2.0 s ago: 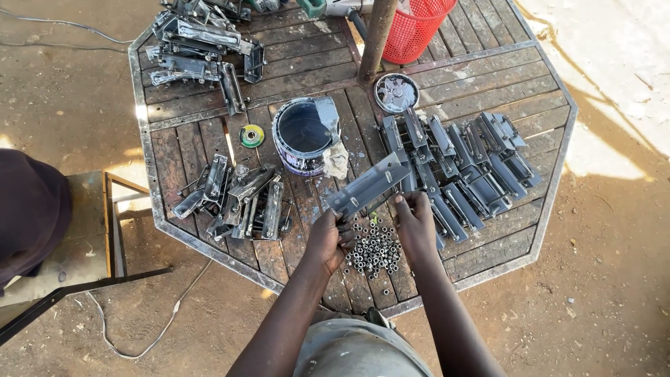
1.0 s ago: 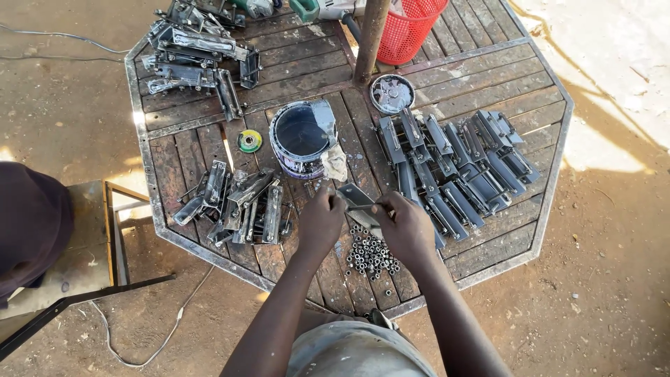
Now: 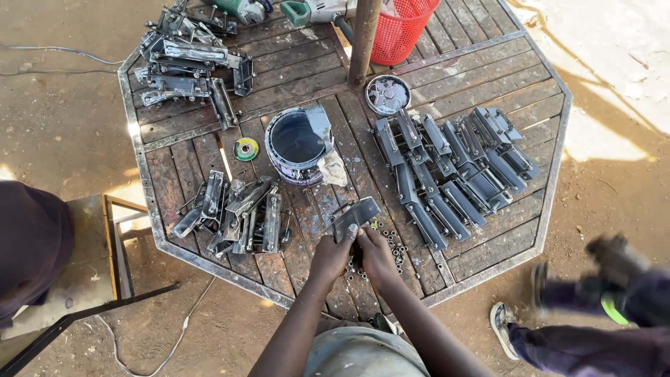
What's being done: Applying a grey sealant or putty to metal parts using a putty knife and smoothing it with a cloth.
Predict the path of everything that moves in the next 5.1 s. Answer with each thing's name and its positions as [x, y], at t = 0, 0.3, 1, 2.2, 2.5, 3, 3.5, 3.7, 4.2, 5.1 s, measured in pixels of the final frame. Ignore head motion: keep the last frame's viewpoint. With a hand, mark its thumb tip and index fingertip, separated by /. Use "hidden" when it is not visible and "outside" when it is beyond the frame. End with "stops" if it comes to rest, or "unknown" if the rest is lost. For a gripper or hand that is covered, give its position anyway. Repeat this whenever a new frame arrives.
grey metal bracket with bolts: [355, 217] [345, 219] [305, 210] [255, 202] [261, 201] [269, 195] [285, 187] [287, 188] [292, 185] [296, 184]
grey-coated putty knife: [321, 129] [321, 129] [321, 129] [292, 131] [315, 131] [337, 154] [351, 208] [362, 205] [353, 204] [361, 211]
stained white cloth: [332, 169] [332, 169] [330, 167] [295, 114] [337, 112] [370, 151] [392, 202] [403, 203] [397, 201] [403, 210]
left hand: [358, 226]/[344, 247] [353, 228]/[348, 249] [306, 218]/[285, 234] [269, 208]/[229, 218] [270, 211]/[236, 217] [283, 226]/[236, 197] [300, 220]/[257, 191] [302, 218]/[255, 190] [304, 218]/[265, 186] [304, 213]/[269, 181]
right hand: [360, 233]/[351, 242] [351, 240]/[345, 247] [347, 177]/[347, 169] [294, 122]/[300, 115] [332, 112]/[346, 118] [368, 148]/[363, 149] [378, 193]/[378, 195] [391, 192]/[391, 195] [382, 191]/[381, 195] [388, 199]/[389, 201]

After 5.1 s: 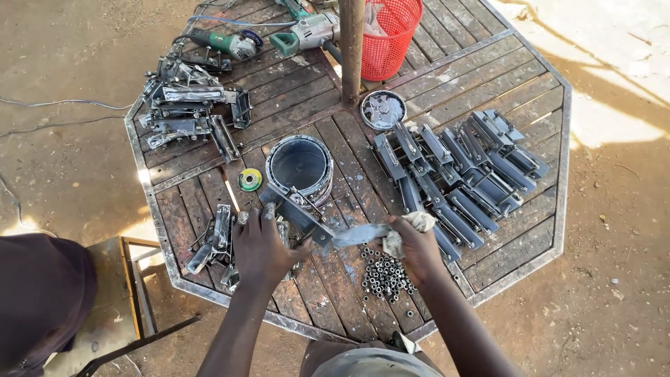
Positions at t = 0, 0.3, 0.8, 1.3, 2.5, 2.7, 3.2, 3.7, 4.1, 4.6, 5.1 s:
grey metal bracket with bolts: [297, 214] [299, 228] [326, 227] [329, 227] [315, 226] [320, 230] [314, 223] [306, 228] [292, 252] [310, 286] [306, 273]
grey-coated putty knife: [365, 234] [376, 223] [350, 235] [355, 234] [392, 223] [378, 218] [383, 231] [392, 261] [388, 276] [388, 248] [388, 226]
stained white cloth: [405, 230] [417, 233] [386, 248] [390, 241] [431, 235] [421, 232] [426, 238] [431, 246] [400, 242] [333, 208] [337, 218]
left hand: [309, 242]/[271, 214] [312, 234]/[278, 231] [337, 223]/[300, 231] [338, 224]/[293, 220] [325, 253]/[290, 217] [330, 258]/[293, 224] [321, 248]/[287, 210] [308, 249]/[278, 231] [287, 252]/[298, 281] [287, 279]/[316, 308] [285, 270]/[317, 285]
right hand: [390, 219]/[392, 220] [388, 226]/[387, 224] [362, 245]/[361, 237] [373, 241]/[368, 236] [424, 217]/[418, 225] [415, 210]/[408, 219] [418, 219]/[415, 229] [419, 233]/[422, 239] [386, 251]/[384, 253] [346, 213]/[333, 199] [344, 225]/[345, 213]

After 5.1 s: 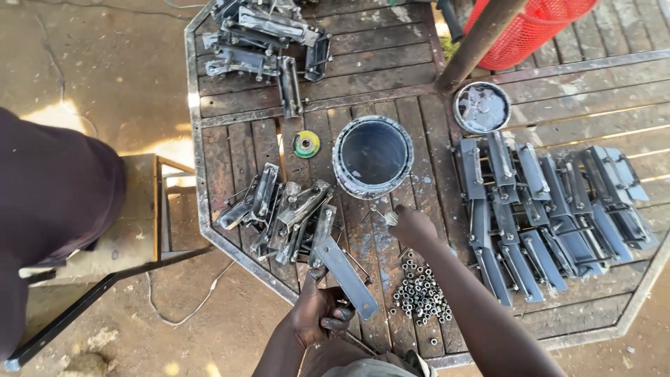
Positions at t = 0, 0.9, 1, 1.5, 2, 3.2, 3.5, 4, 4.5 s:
grey metal bracket with bolts: [347, 276] [383, 306] [385, 308] [382, 274] [388, 270] [337, 283] [331, 281] [342, 246] [366, 260]
grey-coated putty knife: [444, 247] [421, 222] [420, 244] [426, 325] [432, 332] [437, 257] [438, 248] [448, 273] [467, 317]
stained white cloth: [389, 218] [470, 220] [486, 225] [461, 284] [466, 292] [401, 207] [388, 220] [412, 225] [469, 272]
left hand: [324, 265]/[355, 294] [369, 277]/[371, 325] [373, 279]/[376, 326] [368, 258]/[376, 301] [370, 253]/[380, 299] [312, 269]/[345, 291] [303, 267]/[338, 289] [315, 246]/[351, 268] [346, 252]/[365, 284]
right hand: [395, 229]/[399, 214] [444, 220]/[442, 209] [454, 220]/[451, 220] [447, 295]/[436, 269] [437, 301]/[430, 286] [395, 217]/[403, 204] [387, 230]/[395, 214] [412, 234]/[411, 223] [441, 278]/[435, 273]

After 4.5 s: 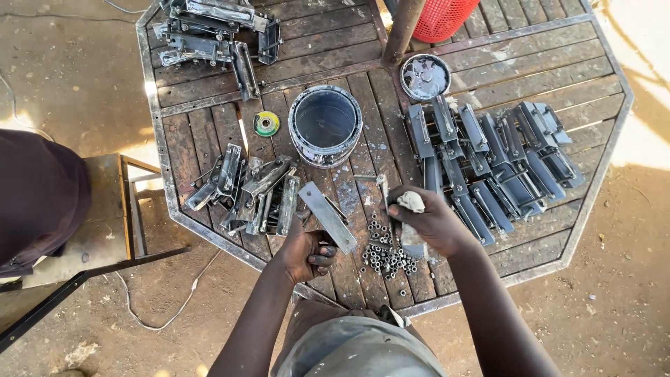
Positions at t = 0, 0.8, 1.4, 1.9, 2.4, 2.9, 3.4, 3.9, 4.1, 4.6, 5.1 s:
grey metal bracket with bolts: [328, 217] [353, 232] [355, 234] [363, 231] [372, 230] [427, 190] [477, 85] [456, 95] stops
grey-coated putty knife: [412, 241] [394, 263] [389, 269] hidden hidden hidden hidden hidden [434, 166] [351, 242] [333, 257]
stained white cloth: [410, 202] [392, 234] [384, 239] [392, 229] [397, 232] [455, 180] [496, 74] [469, 78] [440, 129] [355, 207] [319, 208]
left hand: [309, 212]/[329, 239] [334, 219]/[350, 257] [341, 223]/[351, 258] [353, 219]/[358, 253] [349, 210]/[368, 254] [357, 175]/[372, 210] [363, 192]/[364, 202] [352, 195]/[354, 204] [341, 198]/[343, 209] [293, 210]/[276, 201] [295, 203]/[287, 201]
right hand: [387, 211]/[383, 208] [371, 240]/[368, 238] [367, 242]/[368, 236] [367, 237]/[383, 207] [376, 247]/[383, 224] [430, 196]/[434, 186] [478, 82]/[491, 91] [460, 86]/[481, 83] [425, 122]/[425, 117] [345, 191]/[340, 196] [306, 214]/[310, 213]

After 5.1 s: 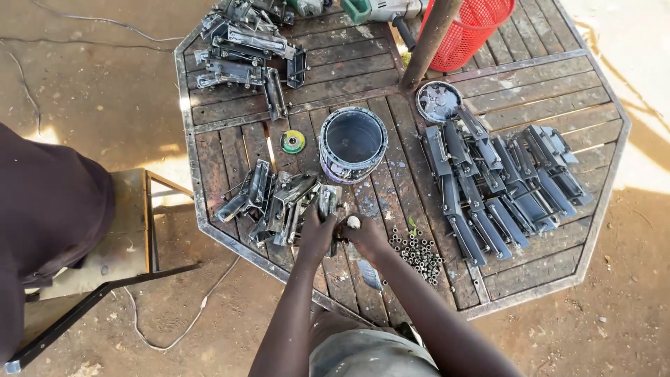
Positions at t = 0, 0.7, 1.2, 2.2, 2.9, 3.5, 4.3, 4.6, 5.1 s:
metal bracket with bolts: [329, 207] [308, 212] [297, 205] [315, 208] [326, 227] [365, 221] [336, 192] [301, 176] [310, 133]
grey-coated putty knife: [367, 270] [347, 278] [353, 272] hidden [356, 269] [366, 261] [398, 258] [387, 276] [371, 157]
stained white cloth: [353, 223] [347, 235] [359, 227] [340, 213] [359, 203] [389, 230] [441, 251] [418, 258] [404, 159]
left hand: [333, 217]/[323, 216] [305, 191]/[301, 201] [282, 182]/[284, 182] [314, 199]/[318, 200] [340, 213]/[345, 216] [334, 220]/[325, 225] [316, 214]/[319, 207] [282, 191]/[275, 187] [291, 153]/[293, 165]
right hand: [342, 228]/[344, 228] [326, 234]/[333, 235] [347, 220]/[352, 221] [326, 224]/[340, 210] [344, 186]/[360, 193] [395, 199]/[396, 206] [457, 222]/[431, 226] [434, 226]/[414, 242] [379, 154]/[386, 160]

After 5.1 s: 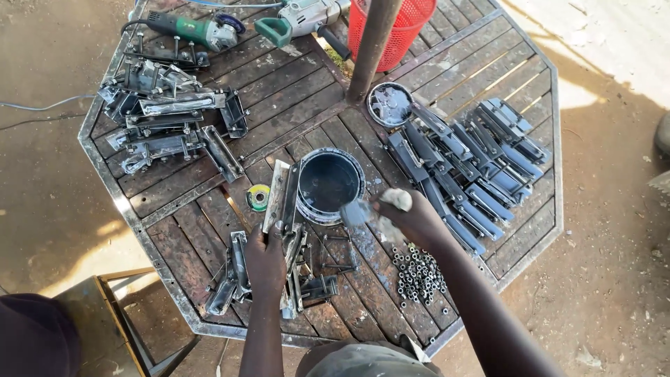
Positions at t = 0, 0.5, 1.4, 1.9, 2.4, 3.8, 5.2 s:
metal bracket with bolts: [281, 197] [274, 199] [298, 202] [304, 197] [316, 189] [331, 180] [351, 181]
grey-coated putty knife: [359, 212] [357, 200] [354, 182] [360, 173] [331, 173] [383, 143] [380, 157]
stained white cloth: [395, 204] [326, 174] [385, 167] [401, 175] [371, 145] [426, 134] [424, 140]
left hand: [269, 228]/[276, 238] [259, 222]/[269, 233] [295, 240]/[293, 243] [301, 234]/[298, 239] [314, 215]/[312, 220] [319, 216]/[316, 218] [335, 213]/[333, 218]
right hand: [368, 208]/[375, 208] [327, 178]/[327, 172] [372, 166]/[379, 177] [386, 167]/[384, 170] [349, 151]/[346, 144] [407, 131]/[410, 127] [402, 143]/[404, 135]

